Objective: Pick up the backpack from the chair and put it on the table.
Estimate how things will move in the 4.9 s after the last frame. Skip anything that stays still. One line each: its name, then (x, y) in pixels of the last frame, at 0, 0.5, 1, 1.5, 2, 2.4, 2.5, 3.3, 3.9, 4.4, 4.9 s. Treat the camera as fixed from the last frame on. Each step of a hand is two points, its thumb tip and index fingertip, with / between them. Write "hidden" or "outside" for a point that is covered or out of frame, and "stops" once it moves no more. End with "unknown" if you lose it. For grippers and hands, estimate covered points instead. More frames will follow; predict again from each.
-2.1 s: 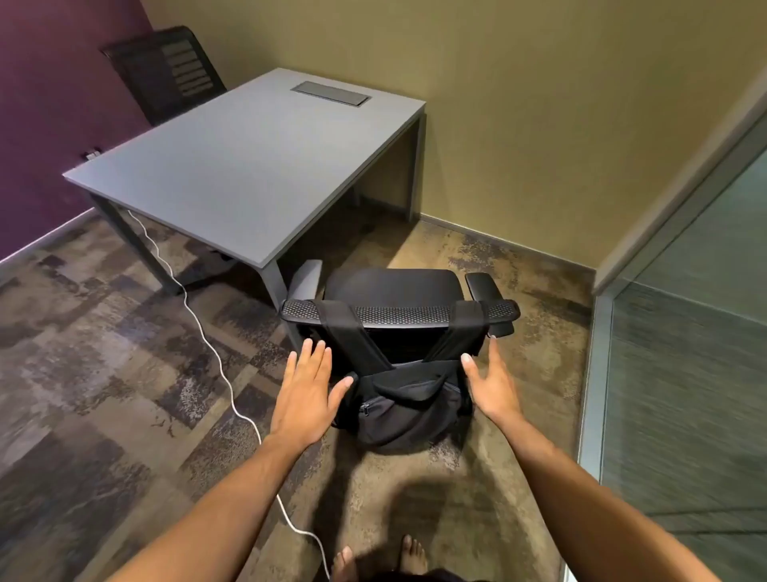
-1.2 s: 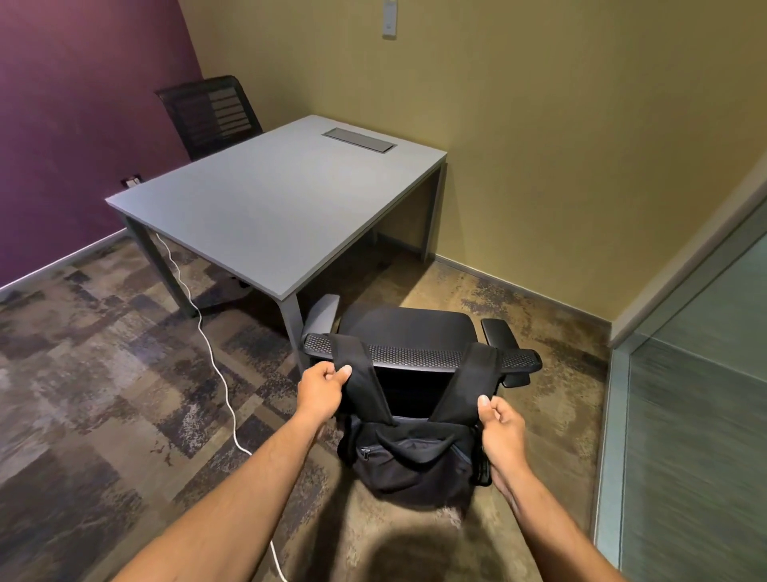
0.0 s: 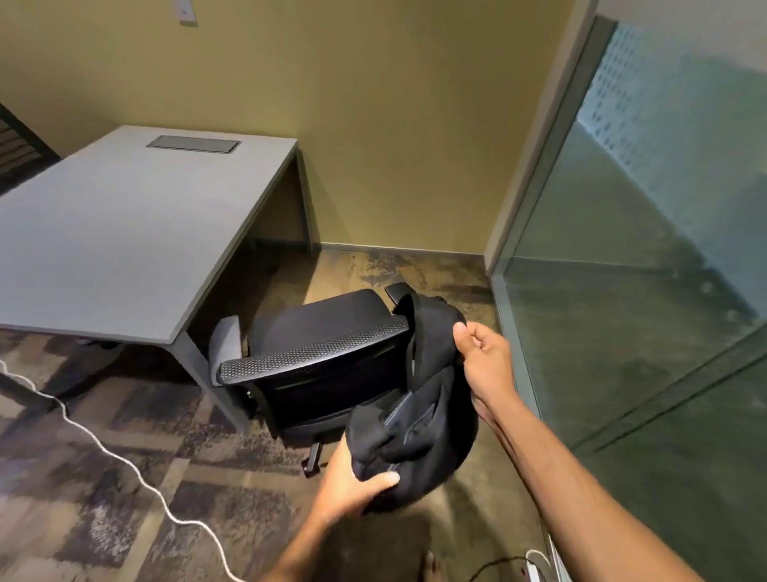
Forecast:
black backpack: (419, 430) (511, 397) (578, 346) (588, 268) (559, 196) (528, 163) (520, 157) (452, 118) (389, 77) (353, 49) (312, 29)
left hand: (397, 473)/(376, 420) (445, 383)/(447, 378) (521, 306)/(508, 314) (546, 222)/(549, 220) (509, 178)/(497, 174) (482, 150)/(470, 139) (474, 148)/(468, 139) (410, 116)/(407, 116) (351, 82)/(348, 80) (304, 55)/(306, 49) (258, 26)/(259, 23)
right hand: (453, 327)/(461, 356) (585, 282)/(577, 297) (647, 290)/(632, 305) (624, 248)/(624, 244) (598, 166)/(590, 168) (552, 134)/(546, 138) (539, 128)/(534, 131) (453, 101)/(454, 104) (386, 71)/(386, 60) (339, 40)/(338, 37) (297, 15)/(298, 9)

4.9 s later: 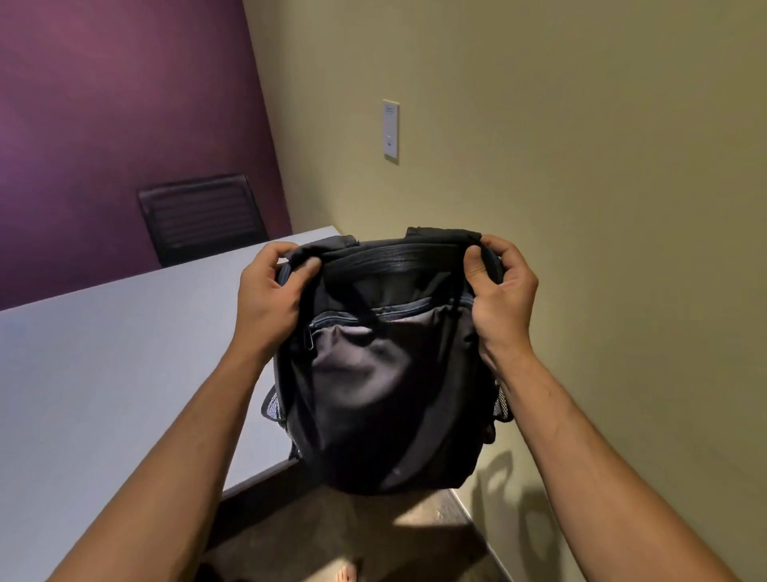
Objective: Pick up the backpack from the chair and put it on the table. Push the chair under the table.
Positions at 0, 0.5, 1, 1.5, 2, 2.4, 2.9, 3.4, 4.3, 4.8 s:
black backpack: (386, 366) (324, 255) (348, 230) (387, 224) (395, 240) (397, 242) (385, 236) (385, 236) (385, 236) hidden
left hand: (316, 259)/(308, 257) (315, 204)/(310, 200) (347, 187)/(346, 183) (398, 178)/(398, 175) (404, 191)/(399, 185) (397, 217)/(389, 206) (337, 256)/(329, 253) (249, 294)/(237, 290) (101, 446)/(48, 471) outside
right hand: (468, 247)/(477, 238) (423, 213)/(427, 206) (426, 212)/(430, 205) (454, 212)/(460, 203) (460, 227)/(468, 222) (453, 246)/(480, 240) (379, 259)/(387, 246) (295, 273)/(310, 256) (163, 377)/(162, 353) outside

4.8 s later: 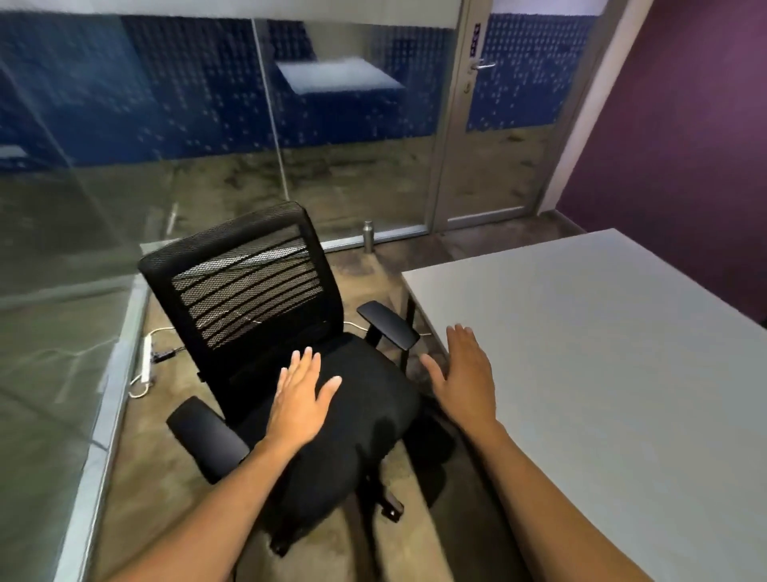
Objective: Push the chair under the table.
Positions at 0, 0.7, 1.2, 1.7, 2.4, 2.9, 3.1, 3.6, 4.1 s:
left hand: (334, 376)/(312, 351) (37, 457)/outside outside outside outside (3, 254)/outside (32, 228)/(19, 219) (83, 192)/(75, 182) (134, 174)/(134, 164)
right hand: (423, 352)/(448, 326) (168, 378)/(194, 337) (62, 368)/(89, 328) (20, 339)/(49, 306) (6, 289)/(39, 265) (60, 241)/(87, 224) (89, 218)/(114, 204) (132, 193)/(157, 182) (169, 174)/(193, 168)

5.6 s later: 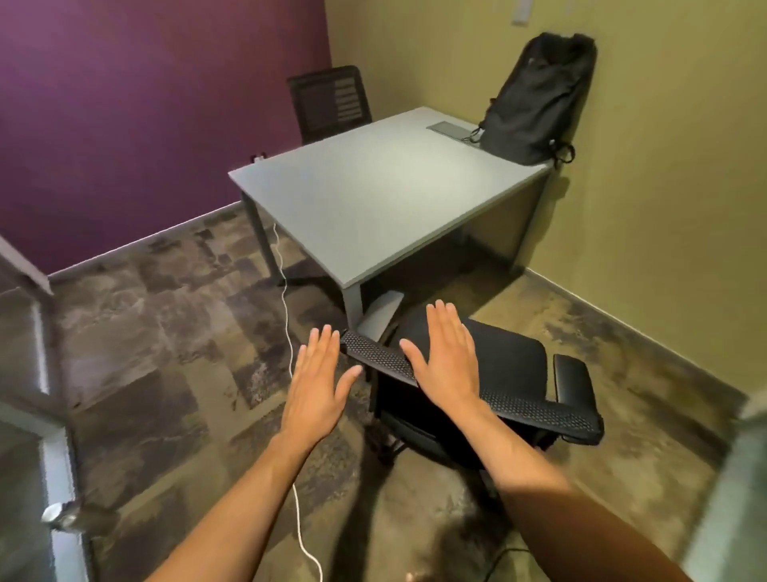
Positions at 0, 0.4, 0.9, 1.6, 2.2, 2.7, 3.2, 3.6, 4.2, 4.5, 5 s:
black mesh-back office chair: (470, 402) (470, 402) (446, 385) (480, 346) (509, 306) (523, 270) (530, 241) (542, 224) (563, 204) (563, 195) (548, 185)
left hand: (358, 367)/(333, 330) (399, 361)/(389, 321) (404, 343)/(400, 352) (434, 314)/(425, 330) (463, 285)/(455, 303) (473, 259)/(472, 274) (489, 234)/(490, 246) (506, 220)/(504, 235) (530, 207)/(533, 221) (531, 196)/(540, 203) (517, 186)/(525, 195)
right hand: (405, 338)/(434, 304) (500, 373)/(540, 359) (520, 386)/(518, 400) (547, 342)/(544, 357) (567, 290)/(560, 303) (572, 254)/(567, 267) (574, 225)/(567, 234) (578, 203)/(572, 214) (584, 180)/(579, 192) (579, 173)/(572, 186) (564, 162)/(560, 176)

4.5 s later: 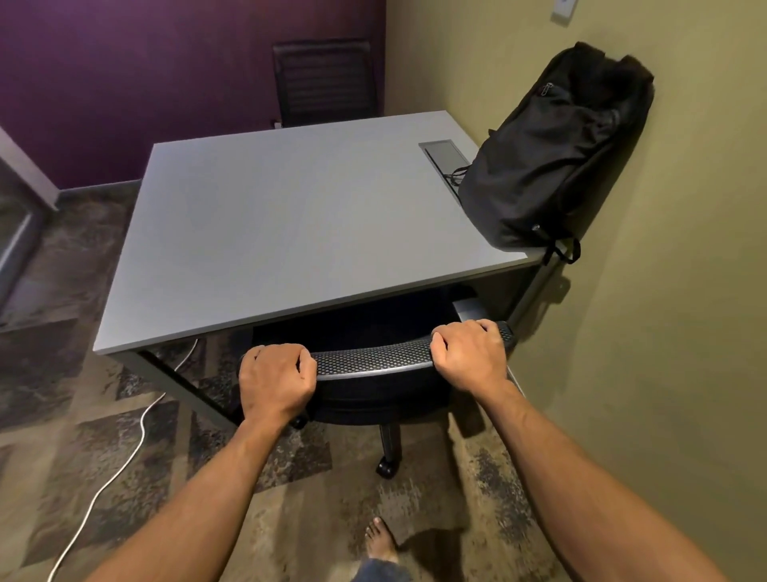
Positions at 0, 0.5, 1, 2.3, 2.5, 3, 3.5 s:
black mesh-back office chair: (375, 368) (385, 332) (390, 309) (393, 307) stops
left hand: (304, 353)/(298, 377) (318, 317)/(313, 342) (327, 293)/(324, 319) (330, 296)/(328, 319) (327, 290)/(324, 311) (331, 279)/(327, 305) (346, 277)/(320, 266)
right hand: (440, 333)/(439, 343) (444, 297)/(444, 311) (442, 273)/(445, 289) (440, 270)/(450, 290) (438, 267)/(448, 286) (437, 263)/(449, 284) (434, 267)/(439, 252)

